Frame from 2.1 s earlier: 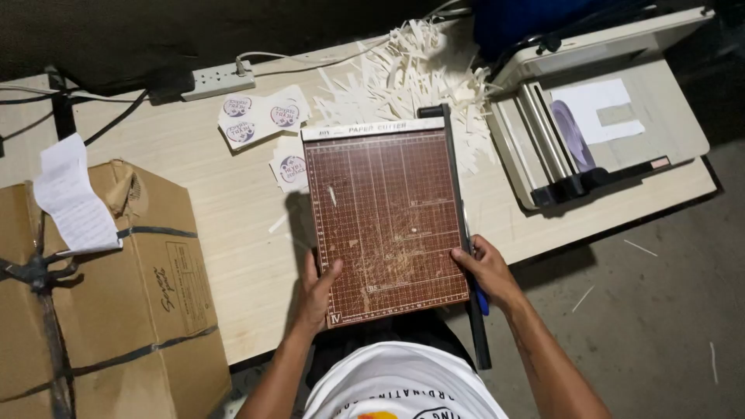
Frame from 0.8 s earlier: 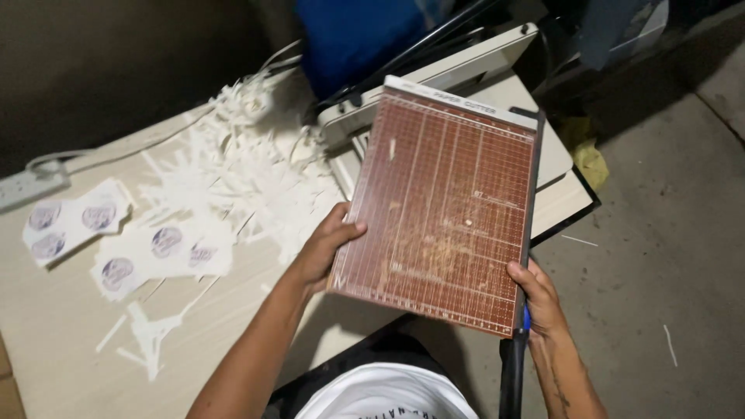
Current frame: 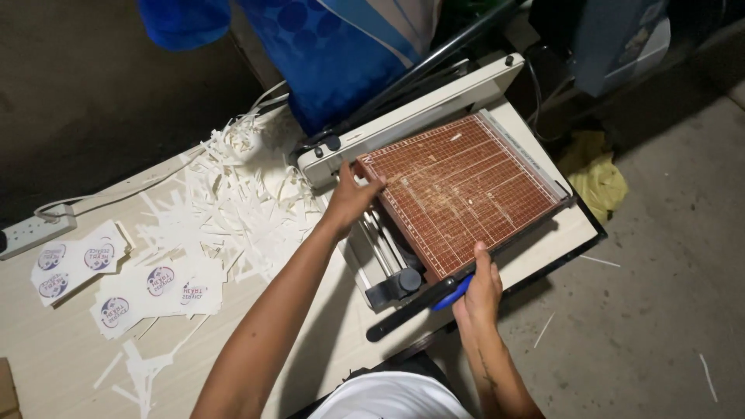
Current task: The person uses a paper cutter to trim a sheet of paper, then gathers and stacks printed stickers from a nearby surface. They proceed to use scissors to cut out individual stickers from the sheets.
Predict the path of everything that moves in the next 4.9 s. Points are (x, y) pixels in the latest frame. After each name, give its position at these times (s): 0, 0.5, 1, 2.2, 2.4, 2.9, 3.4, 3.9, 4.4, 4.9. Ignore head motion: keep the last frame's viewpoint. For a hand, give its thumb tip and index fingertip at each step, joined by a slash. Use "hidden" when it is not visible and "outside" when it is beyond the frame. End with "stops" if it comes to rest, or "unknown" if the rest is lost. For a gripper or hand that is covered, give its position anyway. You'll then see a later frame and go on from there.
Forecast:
brown gridded paper cutter: (463, 194) (456, 195) (451, 196) (421, 191) (418, 193) (420, 196) (425, 202) (425, 202) (434, 209) (462, 213)
blue-handled scissors: (456, 291) (443, 284) (438, 286) (386, 228) (390, 227) (388, 266) (330, 272) (234, 316) (248, 322) (276, 302)
left hand: (385, 177)/(344, 158) (408, 323)/(396, 281) (399, 311)/(399, 292) (372, 299)/(374, 286) (371, 301)/(373, 277) (375, 295)/(363, 266) (356, 265)/(366, 252) (248, 315)/(248, 304) (263, 322)/(246, 317) (341, 249)/(336, 234)
right hand: (483, 245)/(474, 239) (472, 239)/(465, 237) (466, 240)/(459, 243) (391, 223)/(394, 201) (396, 225)/(398, 204) (399, 248)/(394, 235) (404, 223)/(407, 204) (483, 268)/(479, 265) (476, 254)/(469, 259) (478, 250)/(468, 246)

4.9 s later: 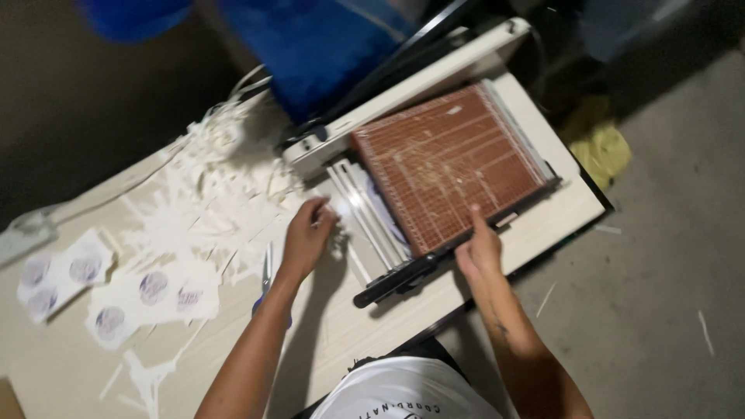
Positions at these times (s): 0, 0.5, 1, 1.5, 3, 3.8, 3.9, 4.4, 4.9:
brown gridded paper cutter: (456, 169) (471, 171) (545, 148) (544, 159) (468, 155) (470, 146) stops
left hand: (334, 215)/(327, 200) (399, 176)/(389, 164) (406, 268)/(416, 263) (429, 206)/(425, 166) (452, 215)/(411, 192) (448, 189)/(414, 187) (447, 187)/(424, 184) (449, 192)/(413, 184) (444, 190)/(415, 183)
right hand: (476, 206)/(465, 203) (491, 219)/(477, 223) (601, 210)/(600, 229) (578, 125)/(560, 116) (531, 125)/(536, 147) (544, 107)/(554, 120) stops

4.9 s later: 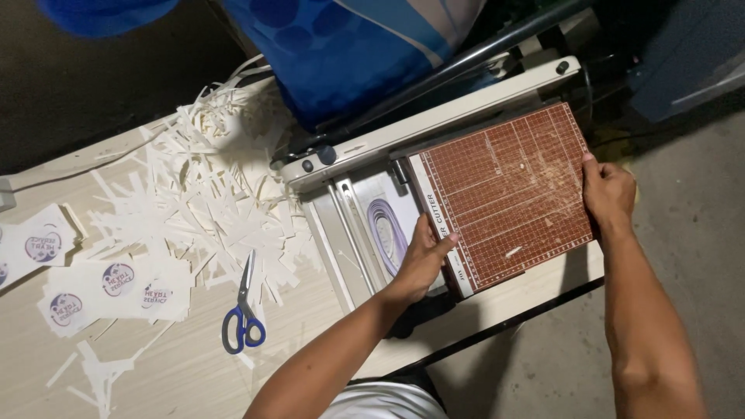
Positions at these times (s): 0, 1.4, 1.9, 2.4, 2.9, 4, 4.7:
brown gridded paper cutter: (501, 198) (494, 197) (494, 198) (492, 199) (493, 196) (493, 167) (493, 167)
blue-handled scissors: (242, 305) (242, 305) (242, 305) (242, 305) (242, 305) (227, 313) (218, 359)
left hand: (458, 233)/(427, 212) (445, 229)/(426, 210) (452, 243)/(416, 217) (459, 245)/(411, 228) (450, 258)/(417, 229) (223, 390)/(217, 374) (168, 365)/(141, 344)
right hand: (588, 156)/(591, 173) (579, 158)/(582, 178) (573, 165)/(579, 178) (567, 165)/(574, 175) (565, 164)/(578, 166) (248, 331)/(260, 285) (257, 379)/(260, 334)

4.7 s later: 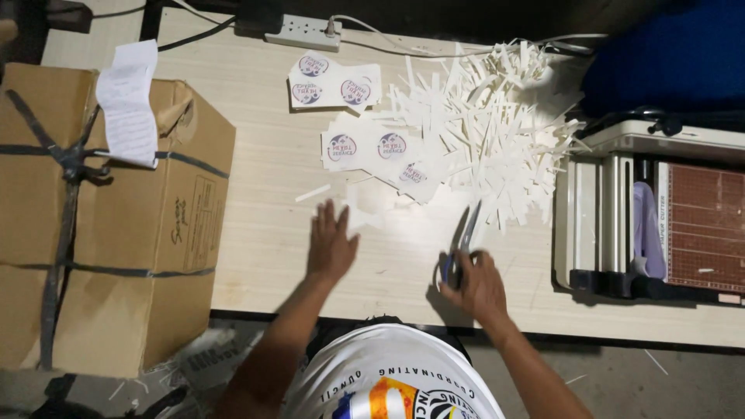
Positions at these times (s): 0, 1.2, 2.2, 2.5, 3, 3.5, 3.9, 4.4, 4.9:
blue-handled scissors: (459, 250) (483, 239) (483, 239) (483, 239) (483, 239) (483, 239) hidden hidden hidden
loose pile of small-logo sticker sheets: (384, 154) (389, 157) (375, 166) (376, 169) (361, 136) stops
large heap of white paper trimmings: (489, 128) (489, 128) (507, 93) (510, 94) (478, 96) (478, 96) (478, 96) (478, 96) hidden
left hand: (358, 235)/(344, 206) (415, 176)/(413, 145) (404, 183)/(398, 150) (403, 184)/(398, 151) (394, 201)/(388, 182) (328, 268)/(325, 256) (172, 298)/(173, 283) (15, 303)/outside (7, 316)/outside
right hand: (440, 286)/(457, 252) (446, 226)/(440, 213) (473, 151)/(467, 128) (469, 195)/(464, 182) (415, 218)/(413, 198) (385, 248)/(373, 230) (240, 245)/(233, 237) (57, 313)/(46, 303) (28, 293)/(26, 282)

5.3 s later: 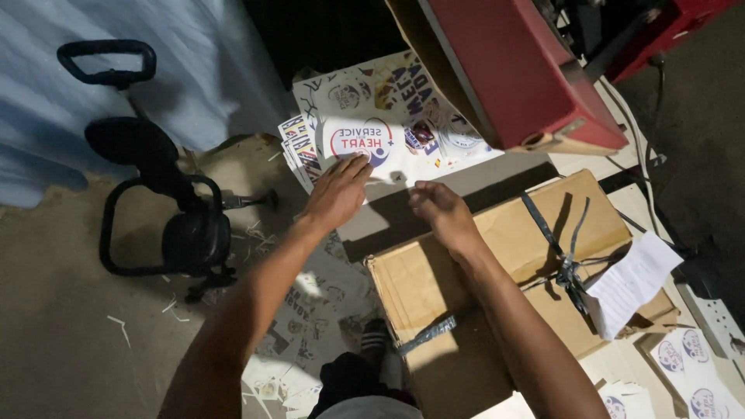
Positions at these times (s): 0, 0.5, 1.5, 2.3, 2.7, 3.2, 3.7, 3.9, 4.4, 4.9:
large round logo stickers: (361, 149) (368, 152) (462, 157) stops
thick stack of long sticker sheets: (347, 100) (347, 100) (364, 118) (357, 119) (354, 117) (354, 121) (379, 144) (380, 143) (402, 156) (432, 217)
blank white paper sheet: hidden hidden hidden hidden hidden hidden (347, 137) (345, 140) (338, 140) (319, 142)
left hand: (359, 187)/(367, 165) (368, 188)/(377, 174) (348, 132)/(339, 139) (343, 128)/(339, 136) (350, 130)/(340, 126) (345, 139)/(341, 125) (346, 138)/(359, 144) (342, 137)/(351, 153) (314, 125)/(317, 127) (392, 186)/(406, 186)
right hand: (418, 201)/(414, 189) (398, 162)/(392, 170) (390, 151)/(393, 146) (367, 158)/(386, 131) (361, 161)/(377, 137) (380, 131)/(386, 127) (400, 136)/(380, 140) (406, 136)/(385, 136) (425, 143)/(407, 144) (442, 191)/(424, 189)

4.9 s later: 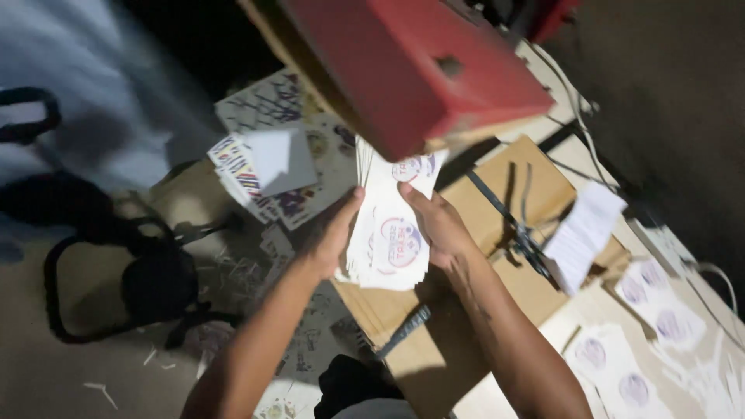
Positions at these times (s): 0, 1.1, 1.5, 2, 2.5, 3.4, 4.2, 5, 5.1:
thick stack of long sticker sheets: (396, 215) outside outside outside outside outside outside stops
small white paper slip: hidden hidden outside outside outside outside outside (454, 274) (446, 250)
left hand: (357, 190)/(374, 186) outside outside outside outside outside outside (438, 270)/(435, 263) (431, 246)/(429, 239)
right hand: (408, 184)/(392, 186) outside outside outside outside outside outside outside/(527, 406) outside

